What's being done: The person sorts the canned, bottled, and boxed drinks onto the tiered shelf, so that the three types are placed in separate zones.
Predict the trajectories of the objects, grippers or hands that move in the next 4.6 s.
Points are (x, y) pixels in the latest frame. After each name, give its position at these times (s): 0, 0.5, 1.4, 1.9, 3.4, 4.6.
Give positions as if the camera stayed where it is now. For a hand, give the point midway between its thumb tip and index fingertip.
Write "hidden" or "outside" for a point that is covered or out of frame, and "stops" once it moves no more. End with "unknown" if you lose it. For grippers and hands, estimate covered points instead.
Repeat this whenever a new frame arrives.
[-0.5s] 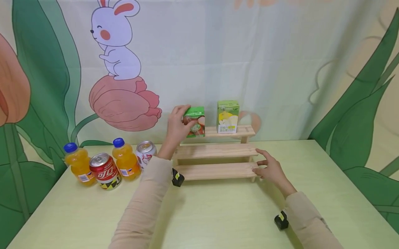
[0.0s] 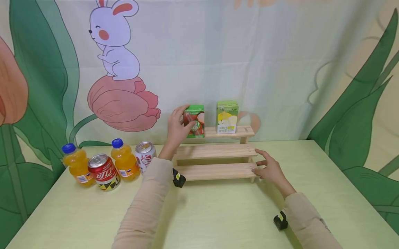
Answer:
left hand: (193, 114) (191, 117) (192, 116) (190, 116) (186, 128) (180, 132)

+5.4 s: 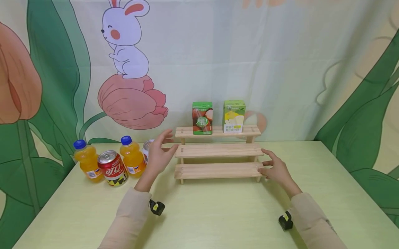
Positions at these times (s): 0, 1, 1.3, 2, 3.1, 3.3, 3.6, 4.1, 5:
silver Coca-Cola can: (149, 153) (149, 153) (149, 153) (149, 153) (149, 153) (149, 153) (149, 153) (159, 156) (160, 155)
left hand: (178, 136) (168, 140) (166, 141) (158, 141) (159, 141) (160, 141) (160, 143) stops

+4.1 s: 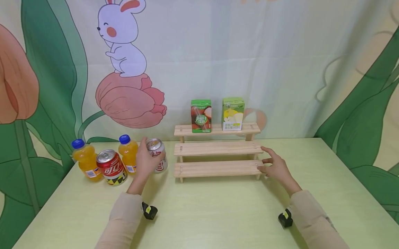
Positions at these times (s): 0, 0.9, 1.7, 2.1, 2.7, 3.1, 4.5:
silver Coca-Cola can: (156, 156) (158, 155) (158, 155) (158, 154) (157, 153) (157, 150) (162, 146)
left hand: (159, 143) (161, 142) (162, 142) (163, 142) (162, 141) (162, 138) (167, 133)

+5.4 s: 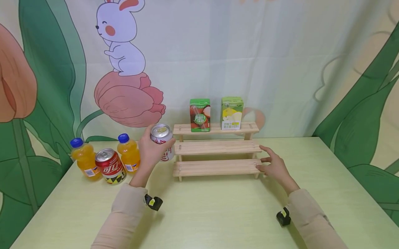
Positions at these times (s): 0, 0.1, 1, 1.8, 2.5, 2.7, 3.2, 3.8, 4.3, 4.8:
silver Coca-Cola can: (163, 142) (163, 142) (168, 142) (174, 142) (177, 142) (178, 141) (179, 141) (181, 141) (184, 141) (187, 142)
left hand: (168, 130) (168, 131) (174, 131) (179, 131) (182, 130) (183, 131) (184, 131) (186, 130) (190, 130) (193, 131)

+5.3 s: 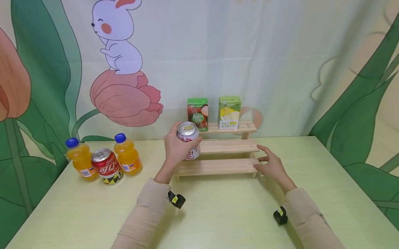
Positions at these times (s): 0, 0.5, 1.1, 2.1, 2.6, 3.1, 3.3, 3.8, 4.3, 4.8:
silver Coca-Cola can: (189, 141) (194, 142) (199, 141) (215, 140) (220, 140) (223, 139) (222, 139) (222, 138) (223, 135) (224, 134)
left hand: (194, 130) (198, 130) (203, 129) (219, 131) (223, 130) (225, 129) (225, 129) (224, 128) stops

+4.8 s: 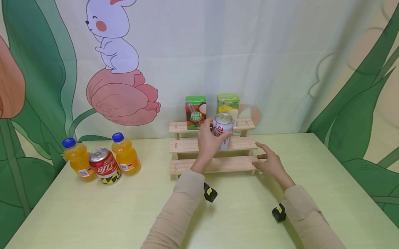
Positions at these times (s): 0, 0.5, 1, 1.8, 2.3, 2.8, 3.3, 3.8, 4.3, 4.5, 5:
left hand: (221, 125) (220, 125) (219, 126) (213, 131) (210, 135) (203, 139) (197, 143) (192, 146) (183, 151) (180, 152) (166, 155)

